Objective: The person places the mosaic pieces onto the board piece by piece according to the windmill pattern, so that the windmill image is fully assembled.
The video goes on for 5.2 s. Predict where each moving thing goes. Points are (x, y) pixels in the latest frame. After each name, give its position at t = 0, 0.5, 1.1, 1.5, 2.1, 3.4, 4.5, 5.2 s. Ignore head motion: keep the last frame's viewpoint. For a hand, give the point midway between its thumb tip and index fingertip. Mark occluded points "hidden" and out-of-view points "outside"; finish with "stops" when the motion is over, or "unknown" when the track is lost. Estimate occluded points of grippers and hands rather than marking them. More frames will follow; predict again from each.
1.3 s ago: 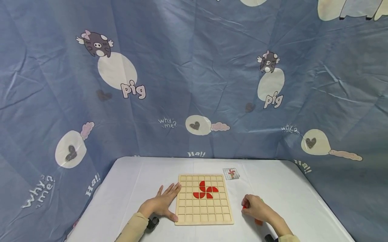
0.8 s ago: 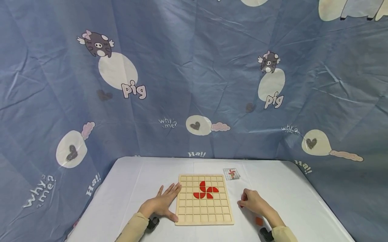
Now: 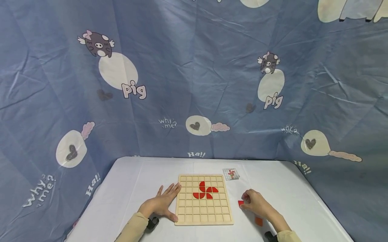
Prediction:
red mosaic piece: (241, 202) (241, 201) (241, 201) (230, 199) (212, 200) (210, 202) stops
right hand: (237, 203) (236, 202) (236, 203) (224, 200) (207, 201) (205, 203) (208, 201) (243, 196)

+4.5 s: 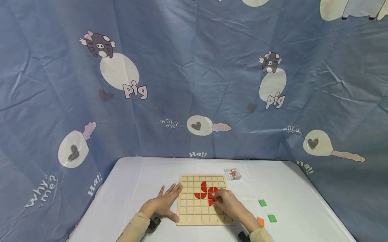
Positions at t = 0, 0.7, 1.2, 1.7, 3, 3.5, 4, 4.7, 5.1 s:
green square tile: (263, 203) hidden hidden (263, 201) (236, 198) (216, 196) (205, 198) (204, 201) (204, 201)
right hand: (209, 201) (244, 196) (258, 197) (259, 202) (231, 199) (211, 197) (201, 199) (200, 202) (200, 203)

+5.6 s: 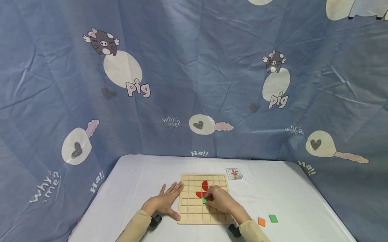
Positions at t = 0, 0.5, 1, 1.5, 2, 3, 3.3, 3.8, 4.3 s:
orange square tile: (262, 222) (262, 222) (262, 222) hidden hidden (262, 221) (261, 221) (256, 216) (240, 207)
right hand: (201, 201) (201, 202) (204, 201) (223, 205) (245, 214) (259, 223) (259, 223) (253, 217) (236, 208)

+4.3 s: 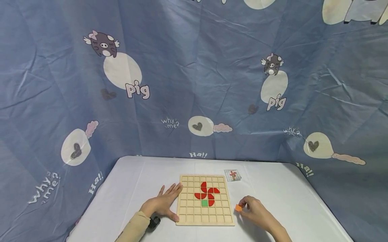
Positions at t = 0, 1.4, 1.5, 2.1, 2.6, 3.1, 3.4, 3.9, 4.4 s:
orange square tile: (238, 208) (205, 209) stops
right hand: (235, 209) (201, 209) (201, 210) (201, 210) (201, 211) (201, 210) (208, 205) (234, 206) (258, 214)

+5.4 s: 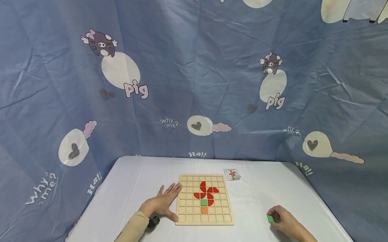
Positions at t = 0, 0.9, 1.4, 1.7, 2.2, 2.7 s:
green square tile: (271, 218) (257, 210) (233, 205) (219, 207) (206, 212) (204, 216)
right hand: (266, 220) (252, 211) (228, 206) (215, 208) (201, 213) (199, 217)

